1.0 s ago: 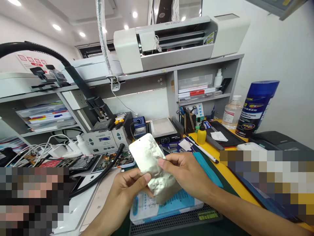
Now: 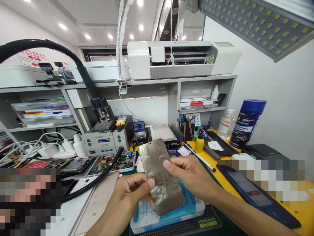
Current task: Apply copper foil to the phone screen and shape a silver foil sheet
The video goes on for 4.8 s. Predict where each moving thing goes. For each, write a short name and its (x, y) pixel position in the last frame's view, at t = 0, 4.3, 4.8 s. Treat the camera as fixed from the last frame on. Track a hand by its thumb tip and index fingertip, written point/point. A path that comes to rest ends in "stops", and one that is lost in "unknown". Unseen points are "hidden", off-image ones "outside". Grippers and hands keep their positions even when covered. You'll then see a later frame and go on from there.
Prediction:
silver foil-like phone screen panel with copper backing: (161, 176) (171, 183) (172, 181)
right hand: (164, 161)/(184, 176) (169, 161)/(177, 170) (176, 153)/(191, 171)

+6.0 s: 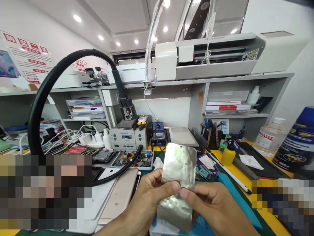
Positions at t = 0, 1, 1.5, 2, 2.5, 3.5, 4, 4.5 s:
silver foil-like phone screen panel with copper backing: (177, 186) (180, 181) (180, 179) (182, 177) (180, 179) (184, 174) (187, 169) (184, 169)
left hand: (182, 185)/(179, 180) (181, 181)/(183, 176) (172, 170)/(177, 187) (173, 174)/(177, 179) (172, 174)/(169, 183) (177, 178)/(170, 190) (176, 175)/(182, 186) (186, 189)/(190, 198)
right hand: (179, 192)/(189, 218) (182, 184)/(189, 215) (183, 183)/(191, 216) (185, 179)/(194, 212) (185, 183)/(193, 217) (187, 178)/(189, 207) (192, 172)/(195, 196) (192, 172)/(204, 196)

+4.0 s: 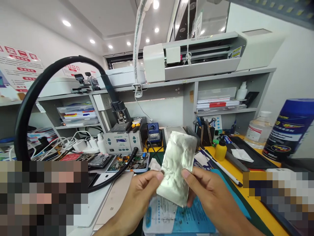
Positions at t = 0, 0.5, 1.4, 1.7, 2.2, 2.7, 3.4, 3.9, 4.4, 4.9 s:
silver foil-like phone screen panel with copper backing: (177, 168) (174, 169) (163, 158) (163, 157) (167, 215) (170, 216) (157, 163) (161, 161) (159, 161) (160, 163)
left hand: (166, 175)/(173, 184) (176, 187)/(181, 196) (170, 181)/(174, 193) (166, 177)/(173, 192) (161, 193)/(167, 191) (163, 199)/(168, 196) (167, 189)/(170, 196) (166, 177)/(173, 199) (175, 187)/(188, 213) (174, 187)/(186, 203)
right hand: (181, 170)/(185, 194) (182, 170)/(193, 193) (174, 178)/(173, 195) (179, 173)/(174, 194) (187, 195)/(176, 193) (188, 196)/(180, 197) (178, 186)/(177, 194) (175, 176)/(174, 180) (173, 179)/(181, 195) (183, 169)/(187, 195)

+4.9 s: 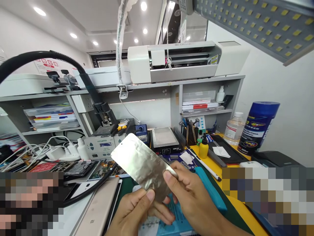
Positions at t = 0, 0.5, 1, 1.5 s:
silver foil-like phone screen panel with copper backing: (144, 167) (146, 166) (148, 170) (151, 163)
left hand: (156, 190)/(169, 204) (156, 186)/(168, 207) (158, 190)/(172, 213) (159, 185)/(158, 174)
right hand: (165, 171)/(169, 197) (157, 181)/(162, 190) (163, 171)/(168, 196) (158, 175)/(154, 197)

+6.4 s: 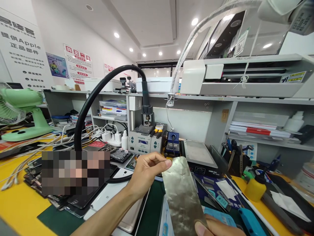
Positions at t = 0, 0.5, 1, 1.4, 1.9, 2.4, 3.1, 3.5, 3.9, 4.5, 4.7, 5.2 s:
silver foil-like phone screen panel with copper backing: (183, 199) (185, 197) (192, 206) (206, 221) (210, 224) (206, 227) (207, 225) (197, 224) (174, 219) (195, 205) (199, 205) (200, 202)
left hand: (172, 161)/(167, 169) (166, 151)/(174, 165) (185, 173)/(185, 178) (201, 196)/(196, 201) (203, 197)/(197, 204) (201, 199)/(191, 207) (198, 195)/(191, 202) (179, 182)/(177, 180) (174, 172)/(174, 179) (190, 181)/(186, 167) (202, 196)/(204, 193) (193, 187)/(200, 197)

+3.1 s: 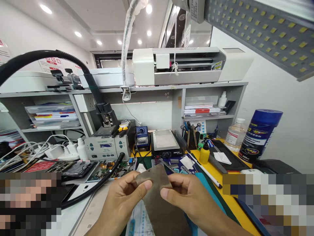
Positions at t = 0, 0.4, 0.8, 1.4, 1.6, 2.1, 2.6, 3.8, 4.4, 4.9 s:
silver foil-like phone screen panel with copper backing: (161, 205) (152, 209) (130, 216) (152, 191) (155, 190) (157, 187) (154, 190) (155, 168) (155, 179) (143, 169)
left hand: (153, 182)/(150, 190) (136, 176)/(134, 176) (131, 168)/(129, 176) (144, 172)/(143, 159) (156, 181)/(161, 177) (149, 177)/(157, 182) unknown
right hand: (159, 192)/(163, 201) (164, 190)/(157, 179) (152, 212)/(151, 210) (157, 191)/(162, 198) (159, 192)/(161, 190) (156, 199)/(159, 200) (154, 205)/(159, 204) (175, 160)/(171, 165) (175, 163)/(171, 172) (195, 214)/(183, 216)

